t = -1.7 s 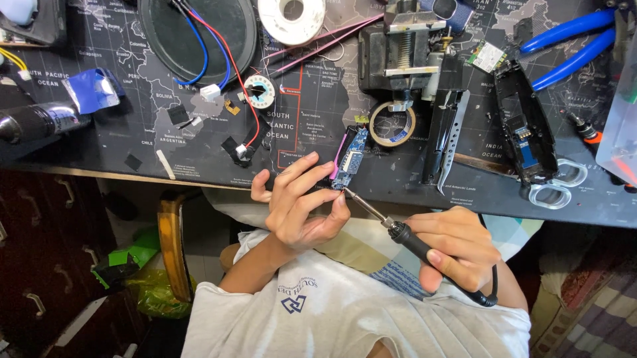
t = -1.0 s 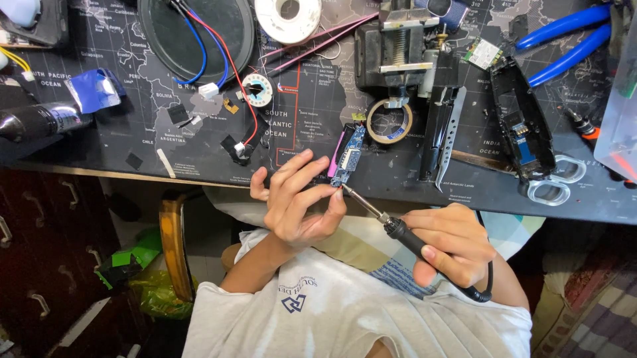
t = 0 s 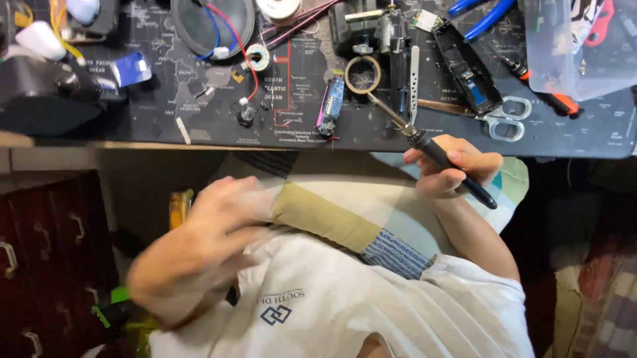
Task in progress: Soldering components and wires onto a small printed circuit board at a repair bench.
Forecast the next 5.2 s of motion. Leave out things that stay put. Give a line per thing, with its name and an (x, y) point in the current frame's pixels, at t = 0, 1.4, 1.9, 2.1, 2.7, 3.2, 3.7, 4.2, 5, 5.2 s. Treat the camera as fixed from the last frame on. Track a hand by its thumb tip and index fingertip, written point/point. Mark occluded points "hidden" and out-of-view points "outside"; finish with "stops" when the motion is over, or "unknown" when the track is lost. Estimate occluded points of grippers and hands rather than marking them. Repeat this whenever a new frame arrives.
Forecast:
black-handled soldering iron: (434, 152) (438, 134) (452, 121) (422, 105) (404, 108) (402, 103) (402, 103) (403, 103) (446, 109) (581, 152)
left hand: (232, 282)/(258, 264) (254, 125)/(245, 115) (246, 108)/(241, 95) (248, 105)/(246, 101) (283, 108)/(286, 112) (275, 91)/(289, 103) (278, 94)/(292, 103) (277, 92)/(291, 101) (279, 88)/(287, 96) (279, 90)/(283, 98)
right hand: (457, 177)/(457, 158) (459, 148)/(455, 134) (479, 115)/(471, 116) (446, 92)/(443, 97) (423, 93)/(415, 101) (421, 86)/(422, 98) (423, 86)/(423, 97) (423, 85)/(424, 97) (488, 101)/(460, 112) outside/(611, 167)

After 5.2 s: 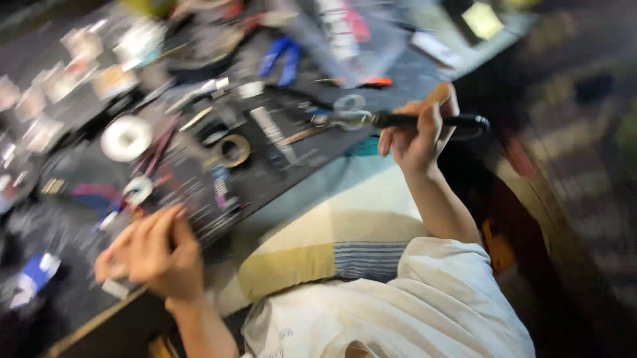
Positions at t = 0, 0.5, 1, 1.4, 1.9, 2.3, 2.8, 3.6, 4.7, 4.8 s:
black-handled soldering iron: (400, 120) (585, 68) (546, 62) (489, 52) (464, 41) (437, 35) (422, 87) (241, 182) (242, 215) (241, 214)
left hand: (171, 205)/(179, 208) (179, 197)/(180, 207) (177, 202)/(177, 210) (173, 204)/(174, 211) (173, 202)/(173, 209) (177, 201)/(173, 205) (224, 219)/(219, 221) (229, 209)/(228, 213) (232, 216)/(227, 213) (233, 218)/(230, 214)
right hand: (430, 104)/(425, 117) (603, 62)/(581, 69) (557, 62)/(546, 65) (465, 58)/(476, 53) (424, 60)/(447, 49) (418, 50)/(422, 45) (391, 94)/(411, 98) (234, 203)/(234, 201) (244, 227)/(239, 231) (246, 227)/(242, 233)

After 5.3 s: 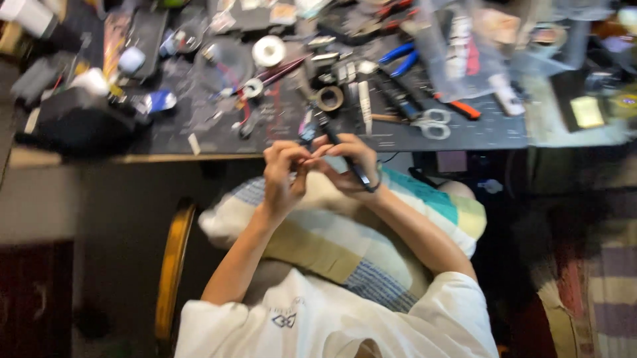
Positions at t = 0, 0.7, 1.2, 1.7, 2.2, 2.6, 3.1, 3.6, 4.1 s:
black-handled soldering iron: (334, 138) (347, 137) (345, 147) (344, 149) (323, 112) (299, 103) (304, 105) (368, 125) (361, 140)
short red wire: (310, 159) (313, 167) (317, 176) (318, 184) hidden hidden hidden (298, 152) (299, 154)
left hand: (315, 161)/(310, 158) (298, 163)/(299, 157) (304, 163)/(304, 162) (313, 167)/(311, 165) (291, 147)/(289, 149) (295, 130)/(291, 134) (297, 129)/(294, 135) (293, 125)/(293, 129) (293, 125)/(292, 128)
right hand: (315, 160)/(330, 153) (320, 159)/(345, 149) (319, 173)/(342, 162) (318, 180)/(342, 161) (324, 124)/(313, 125) (313, 111)/(291, 116) (314, 114)/(300, 116) (375, 134)/(377, 127) (374, 139)/(371, 137)

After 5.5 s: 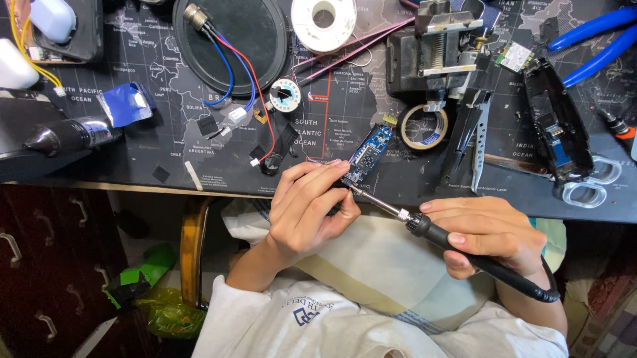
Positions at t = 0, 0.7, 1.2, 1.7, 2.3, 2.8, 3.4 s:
black-handled soldering iron: (442, 238) (439, 236) (439, 236) (438, 237) (439, 238) (441, 239) (474, 239)
right hand: (446, 244)/(451, 240) (441, 242)/(450, 239) (442, 245)/(448, 239) (442, 244)/(449, 238) (443, 246)/(450, 240) (444, 245)/(452, 240) (486, 256)/(489, 240)

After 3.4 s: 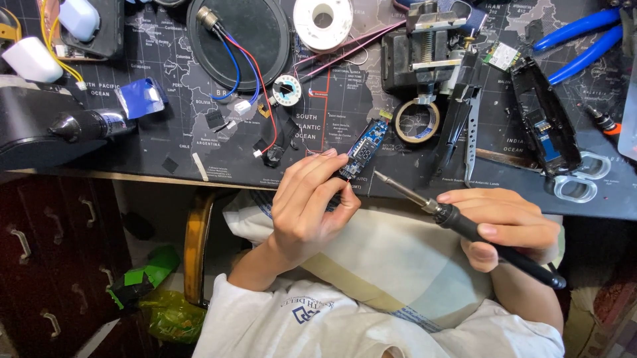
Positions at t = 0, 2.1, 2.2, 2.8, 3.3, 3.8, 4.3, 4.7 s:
black-handled soldering iron: (468, 228) (479, 207) (469, 206) (378, 99) (380, 100) (376, 122) (352, 152) (352, 157)
small blue circuit board with pink battery: (364, 148) (348, 138) (348, 138) (343, 133) (348, 134) (358, 152) (357, 153) (353, 160)
short red wire: (348, 183) (331, 182) stops
left hand: (343, 179)/(344, 186) (125, 280)/(141, 279) (223, 241)/(227, 222) (195, 136)/(194, 137) (217, 115)/(216, 124) (246, 162)/(243, 159) (313, 180)/(310, 186) (331, 171)/(328, 172)
right hand: (480, 244)/(482, 228) (483, 237)/(484, 222) (455, 231)/(460, 220) (355, 123)/(359, 124) (355, 128)/(361, 119) (374, 156)/(363, 143) (373, 171)/(343, 166) (375, 168)/(344, 173)

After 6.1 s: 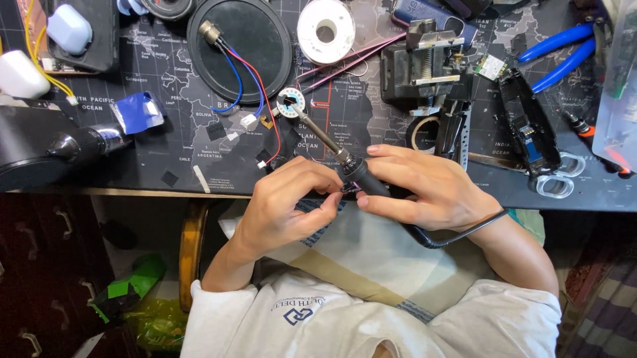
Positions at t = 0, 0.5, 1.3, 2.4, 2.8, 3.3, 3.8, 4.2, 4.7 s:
black-handled soldering iron: (366, 181) (377, 177) (395, 214) (404, 256) (404, 264) (399, 261) (402, 261) (411, 268) (421, 270)
small blue circuit board with pink battery: (356, 186) (362, 183) (369, 189) (388, 191) stops
short black wire: hidden hidden (358, 246) (372, 291) (373, 288) (364, 291) (380, 296) (383, 308) (385, 314)
left hand: (343, 188)/(337, 195) (337, 194)/(335, 203) (350, 241)/(349, 245) (364, 287)/(360, 285) (370, 288)/(370, 281) (368, 294)/(367, 286) (360, 305)/(370, 292) (357, 312)/(372, 297) (357, 303)/(372, 298)
right hand: (392, 200)/(360, 204) (389, 198)/(376, 196) (354, 234)/(363, 235) (385, 288)/(381, 284) (379, 283)/(380, 289) (376, 279)/(378, 282) (391, 297)/(382, 282) (397, 308)/(388, 290) (407, 308)/(397, 290)

